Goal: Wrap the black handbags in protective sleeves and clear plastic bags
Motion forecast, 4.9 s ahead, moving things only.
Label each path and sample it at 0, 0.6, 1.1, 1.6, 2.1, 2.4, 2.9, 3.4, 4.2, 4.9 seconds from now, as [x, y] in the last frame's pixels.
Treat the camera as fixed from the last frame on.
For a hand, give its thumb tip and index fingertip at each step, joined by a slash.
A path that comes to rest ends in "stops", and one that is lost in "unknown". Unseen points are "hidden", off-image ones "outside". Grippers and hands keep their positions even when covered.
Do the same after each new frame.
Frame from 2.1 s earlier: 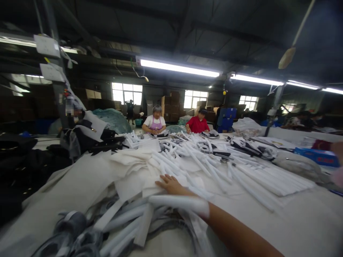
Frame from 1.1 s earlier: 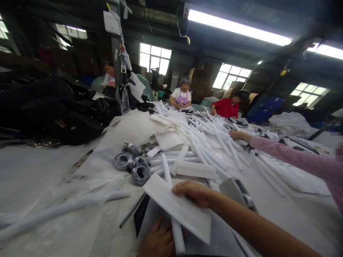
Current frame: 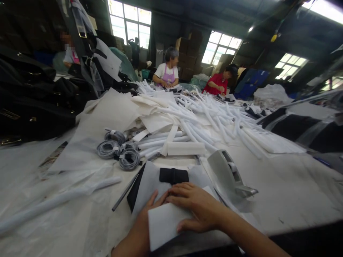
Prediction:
white foam pad: [177, 218] [183, 188] [174, 198] [175, 200] [179, 200] [180, 200] [179, 196] [180, 197] [182, 195] [180, 198]
left hand: [174, 219]/[182, 205] [159, 211]/[180, 206] [162, 212]/[177, 209] [157, 218]/[169, 214] [175, 204]/[180, 193] [171, 205]/[179, 199] [169, 203]/[178, 194] [177, 213]/[181, 193] [169, 201]/[184, 192] [179, 215]/[185, 199]
right hand: [178, 234]/[166, 201] [183, 175]/[177, 171] [176, 191]/[170, 189] [175, 193]/[170, 194] [179, 187]/[176, 189] [193, 195]/[186, 191] [194, 207]/[185, 190] [196, 209]/[192, 194] [204, 234]/[188, 221] [195, 219]/[191, 208]

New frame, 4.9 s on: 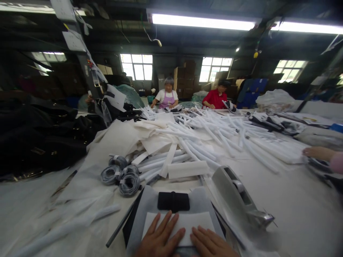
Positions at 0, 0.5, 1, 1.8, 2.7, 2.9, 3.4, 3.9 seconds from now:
white foam pad: [178, 228] [180, 227] [181, 226] [182, 218] [183, 230] [179, 226] [177, 226] [174, 225]
white foam tube: hidden [176, 132] [173, 128] outside hidden hidden hidden hidden
right hand: [194, 256]/[191, 241] [184, 138]/[184, 134] [189, 140]/[187, 134] outside [209, 253]/[191, 238] [211, 251]/[193, 236] outside/[205, 250] outside/[216, 248]

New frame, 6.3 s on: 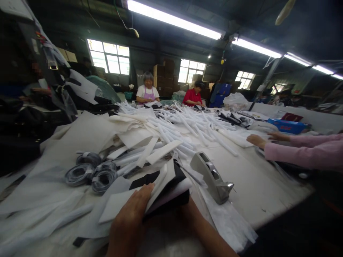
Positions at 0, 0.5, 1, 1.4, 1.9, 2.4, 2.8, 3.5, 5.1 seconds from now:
black handbag with tissue sheet: [150, 196] [150, 204] [146, 217] stops
white foam pad: [139, 195] [154, 205] [148, 220] stops
clear plastic strip: hidden hidden hidden [173, 185] [169, 179] [172, 190] [173, 203] [176, 209] [175, 212]
left hand: [145, 207]/[152, 187] [161, 213]/[170, 200] [159, 231]/[169, 214] [160, 230]/[169, 215] [159, 231]/[168, 215] [159, 231]/[169, 214] [157, 232]/[169, 215] [164, 231]/[167, 213] [166, 232]/[176, 220]

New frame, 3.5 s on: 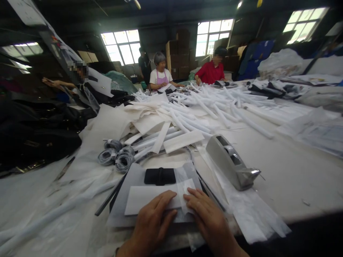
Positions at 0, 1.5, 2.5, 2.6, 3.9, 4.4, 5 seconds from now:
clear plastic strip: [185, 191] [184, 194] [184, 206] [187, 207] [182, 201] [180, 189] [183, 190]
left hand: [173, 209]/[176, 194] [175, 210]/[185, 201] [171, 210]/[184, 201] [171, 211]/[185, 201] [178, 216]/[186, 204] [176, 212]/[183, 204] [174, 211]/[181, 208]

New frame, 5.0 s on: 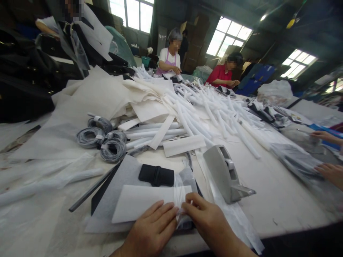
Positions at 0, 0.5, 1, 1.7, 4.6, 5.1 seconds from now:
left hand: [173, 226]/[178, 220] [170, 223]/[177, 218] [172, 229]/[182, 217] [175, 231]/[185, 220] [173, 229]/[183, 217] [173, 233]/[183, 215]
right hand: [188, 207]/[184, 213] [182, 204]/[185, 206] [182, 201]/[184, 197] [245, 178]/[238, 178] unknown

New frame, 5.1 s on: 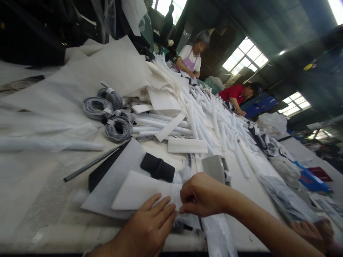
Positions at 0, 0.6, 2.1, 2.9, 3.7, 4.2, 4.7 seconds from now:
black handbag with tissue sheet: [147, 189] [147, 189] [147, 189] [147, 189] [152, 186] [157, 179] [158, 178]
white foam pad: [150, 194] [150, 194] [150, 194] [150, 194] [157, 189] [161, 181] [159, 181]
clear plastic strip: [179, 196] [176, 193] [181, 208] [179, 207] [181, 195] [184, 185] [186, 188]
left hand: [166, 229]/[179, 214] [167, 224]/[178, 213] [166, 224]/[178, 214] [165, 223]/[178, 214] [125, 208]/[148, 202] [128, 200]/[148, 193] [124, 201]/[148, 192]
right hand: [183, 212]/[188, 208] [178, 205]/[182, 199] [174, 208]/[176, 186] [177, 195]/[177, 182] [187, 224]/[176, 211] [190, 207]/[180, 196] [158, 201]/[150, 188]

